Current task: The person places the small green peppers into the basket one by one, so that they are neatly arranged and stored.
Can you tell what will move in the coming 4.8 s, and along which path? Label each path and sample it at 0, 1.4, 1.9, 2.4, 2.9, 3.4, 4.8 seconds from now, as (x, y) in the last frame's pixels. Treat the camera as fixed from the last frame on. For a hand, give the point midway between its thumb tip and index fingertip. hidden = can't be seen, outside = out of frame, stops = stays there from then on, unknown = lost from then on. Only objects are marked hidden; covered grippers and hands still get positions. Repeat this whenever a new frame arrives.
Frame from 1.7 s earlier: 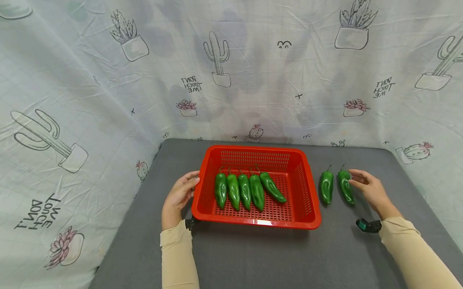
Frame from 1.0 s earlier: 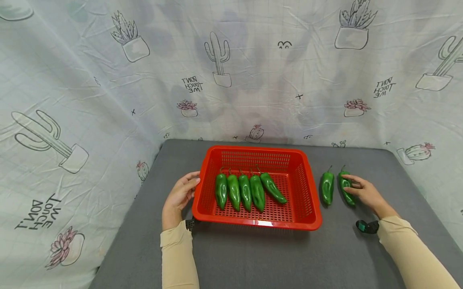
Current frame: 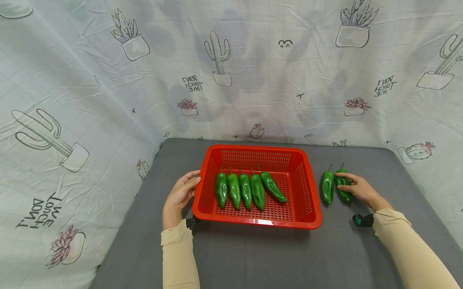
small green pepper: (344, 185) (330, 167) (310, 161) (291, 163) (284, 171) (282, 176) (282, 188)
right hand: (336, 180) (325, 162) (303, 156) (283, 159) (276, 168) (274, 174) (275, 186)

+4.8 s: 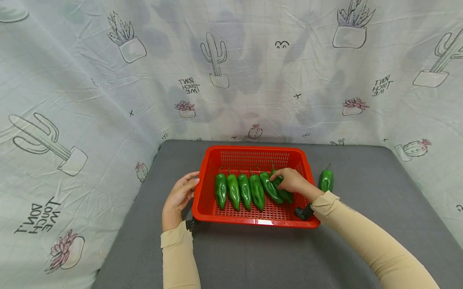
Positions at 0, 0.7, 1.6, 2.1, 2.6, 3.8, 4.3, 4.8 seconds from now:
right hand: (274, 185) (274, 186) (274, 189) (273, 185) (276, 171) (321, 163) (330, 172) (328, 181)

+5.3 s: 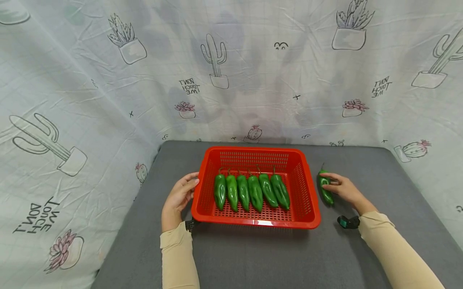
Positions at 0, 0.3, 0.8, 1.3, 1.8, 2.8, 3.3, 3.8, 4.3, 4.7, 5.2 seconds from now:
small green pepper: (325, 187) (323, 187) (322, 187) (324, 178) (321, 164) (295, 167) (290, 173) (290, 178) (290, 182) stops
right hand: (321, 181) (318, 182) (315, 183) (318, 173) (315, 158) (287, 164) (282, 171) (281, 177) stops

